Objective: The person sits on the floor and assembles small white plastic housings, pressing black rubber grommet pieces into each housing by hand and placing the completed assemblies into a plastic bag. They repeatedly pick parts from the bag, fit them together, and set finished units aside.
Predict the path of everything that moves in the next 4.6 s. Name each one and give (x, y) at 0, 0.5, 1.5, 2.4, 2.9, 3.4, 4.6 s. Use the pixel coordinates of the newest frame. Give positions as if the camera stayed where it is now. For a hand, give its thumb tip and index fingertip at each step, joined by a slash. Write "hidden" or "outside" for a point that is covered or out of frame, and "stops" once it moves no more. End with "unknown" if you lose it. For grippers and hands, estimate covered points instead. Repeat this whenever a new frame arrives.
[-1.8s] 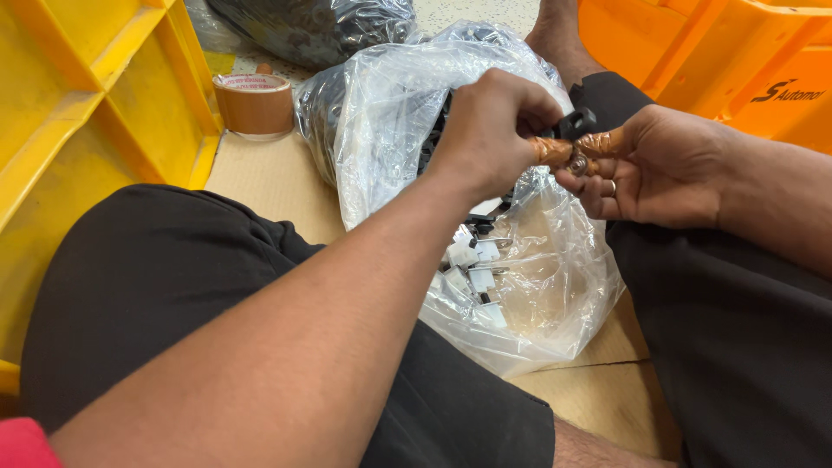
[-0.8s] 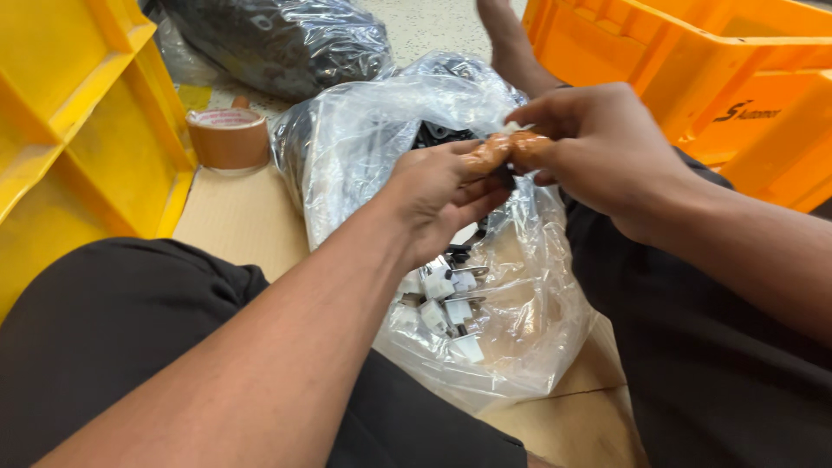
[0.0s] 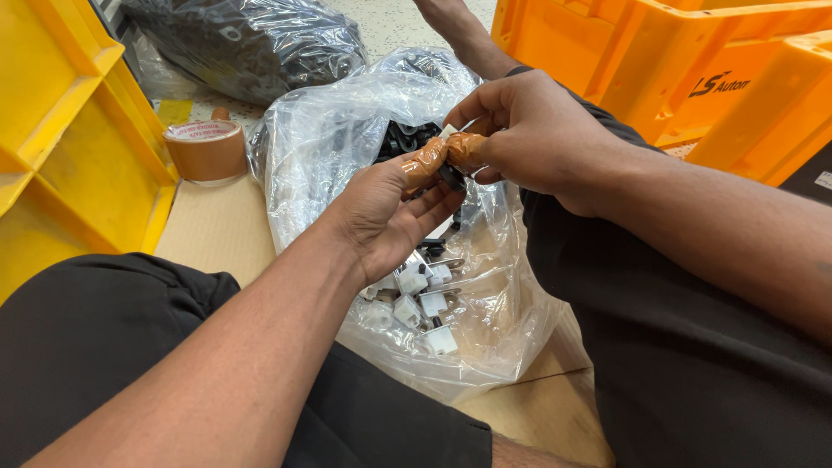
white housing with black rubber grommet: (450, 153) (450, 155) (472, 172) (460, 162) (449, 162) (446, 165) (449, 174)
left hand: (439, 149)/(449, 152) (440, 154)/(450, 154) (453, 153)/(467, 160) (439, 148)/(456, 150) (429, 151)/(443, 153) (429, 154)/(443, 158) (431, 163)/(444, 164)
right hand: (453, 149)/(448, 132) (453, 149)/(450, 131) (471, 134)/(456, 120) (464, 131)/(456, 131) (449, 123)/(443, 129) (450, 126)/(439, 134) (456, 135)/(442, 136)

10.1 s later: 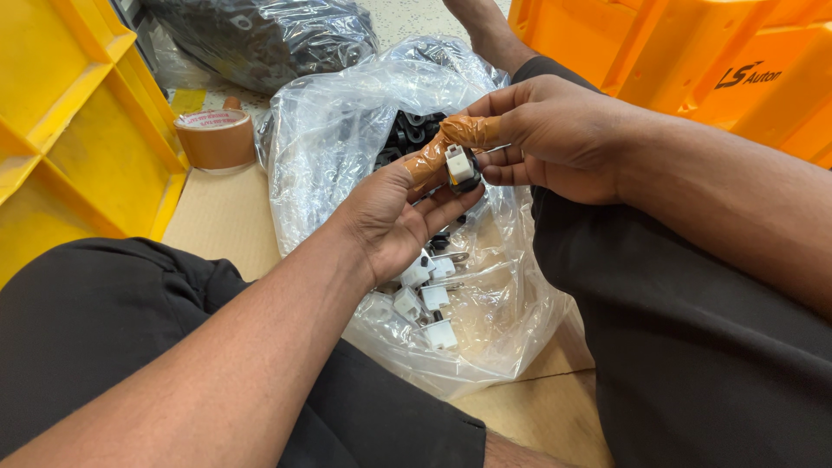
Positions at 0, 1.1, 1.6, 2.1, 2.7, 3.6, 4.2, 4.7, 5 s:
white housing with black rubber grommet: (462, 168) (460, 165) (462, 166) (464, 166) (476, 165) (500, 176) (520, 196) (518, 209) (488, 153)
left hand: (446, 154)/(455, 156) (447, 154)/(458, 153) (446, 155)/(455, 155) (450, 154)/(458, 156) (458, 141)/(472, 145) (487, 149)/(500, 158) (508, 167)/(523, 178) (514, 184)/(518, 194) (478, 118)/(492, 154)
right hand: (469, 128)/(451, 132) (472, 127)/(452, 128) (473, 126)/(453, 127) (476, 130)/(455, 127) (482, 128)/(471, 135) (491, 122)/(479, 138) (516, 139)/(502, 143) (513, 144)/(498, 161) (518, 135)/(503, 148)

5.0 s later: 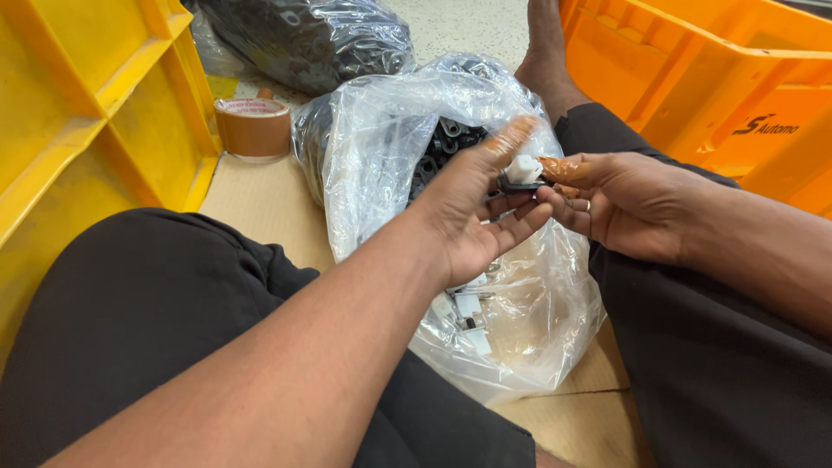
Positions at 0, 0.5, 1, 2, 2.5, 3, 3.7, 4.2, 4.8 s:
white housing with black rubber grommet: (523, 174) (503, 167) (527, 168) (537, 170) hidden hidden hidden hidden hidden
white plastic housing: hidden hidden hidden hidden hidden hidden (509, 212) (546, 163) (567, 141)
black rubber grommet: hidden hidden hidden hidden hidden hidden hidden (514, 161) (530, 126)
left hand: (521, 140)/(527, 176) (507, 176)/(518, 174) (516, 172)/(541, 177) (543, 185)/(549, 189) (479, 137)/(475, 152) (444, 205)/(442, 183) (491, 182)/(474, 163) (515, 187)/(522, 149) (543, 154)/(545, 140)
right hand: (552, 160)/(534, 172) (536, 145)/(521, 173) (560, 166)/(536, 173) (565, 145)/(535, 148) (708, 45)/(668, 60) (500, 233)/(501, 223) (530, 218)/(522, 216) (582, 169)/(557, 160) (579, 156)/(556, 152)

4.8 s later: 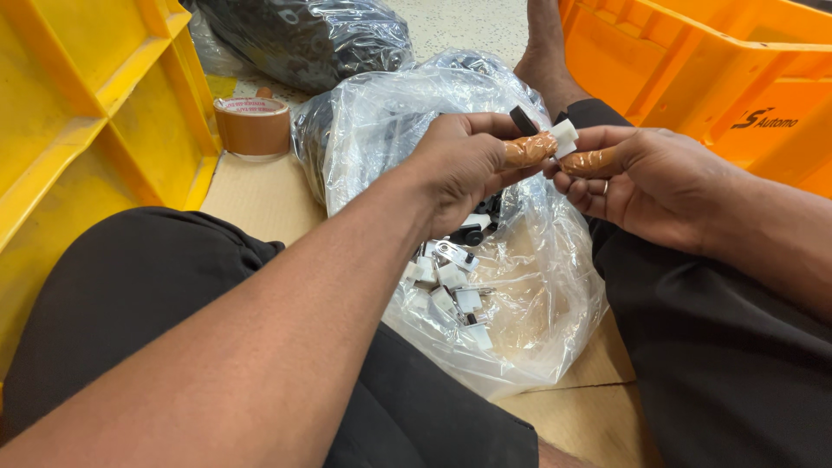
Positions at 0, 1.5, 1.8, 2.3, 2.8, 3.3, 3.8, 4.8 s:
white plastic housing: (562, 138) (560, 136) (566, 168) (552, 143) (558, 141) (533, 124) (538, 163) (577, 166)
black rubber grommet: (524, 124) (537, 127) (562, 143) (535, 155) (546, 175) (528, 155) (525, 178) (565, 187)
left hand: (537, 151)/(539, 137) (530, 134)/(538, 137) (533, 165)/(542, 145) (521, 127)/(528, 155) (530, 163)/(526, 154) (518, 125)/(524, 127) (527, 132)/(534, 160) (566, 146)/(571, 164)
right hand: (573, 153)/(551, 149) (571, 147)/(551, 136) (572, 167)/(546, 173) (558, 153)/(550, 144) (566, 157)/(552, 144) (559, 144)/(539, 143) (567, 148)/(554, 138) (587, 157)/(565, 140)

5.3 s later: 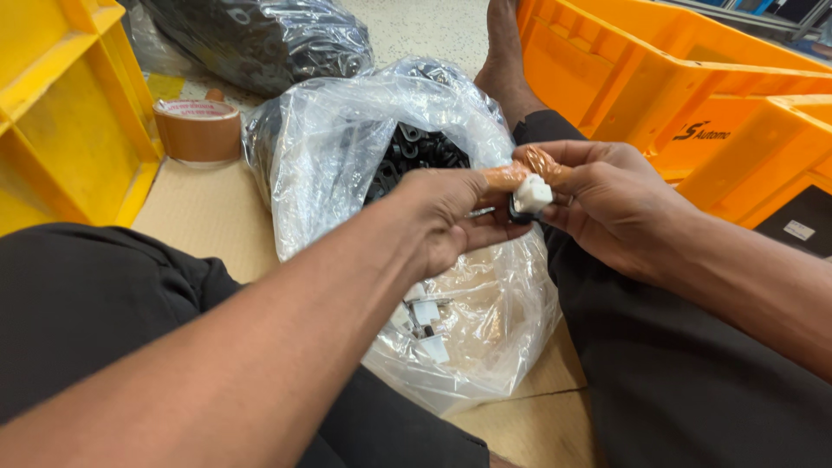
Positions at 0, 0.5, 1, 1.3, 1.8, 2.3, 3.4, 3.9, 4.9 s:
white plastic housing: (532, 194) (526, 209) (518, 225) (493, 162) (470, 166) (503, 168) (511, 164) (488, 153) hidden
black rubber grommet: (520, 212) (516, 225) (508, 238) (487, 181) (504, 190) (531, 201) (533, 192) (517, 167) hidden
left hand: (517, 177)/(522, 186) (523, 181)/(527, 193) (520, 196)/(521, 208) (492, 135)/(491, 175) (495, 180)/(501, 176) (519, 186)/(528, 189) (517, 180)/(528, 188) (513, 168)/(516, 163) (422, 132)/(419, 144)
right hand: (538, 165)/(516, 155) (535, 157)/(512, 157) (519, 165)/(503, 175) (521, 163)/(512, 170) (510, 165)/(500, 167) (528, 154)/(510, 160) (528, 154)/(506, 147) (536, 145)/(513, 156) (552, 136)/(528, 142)

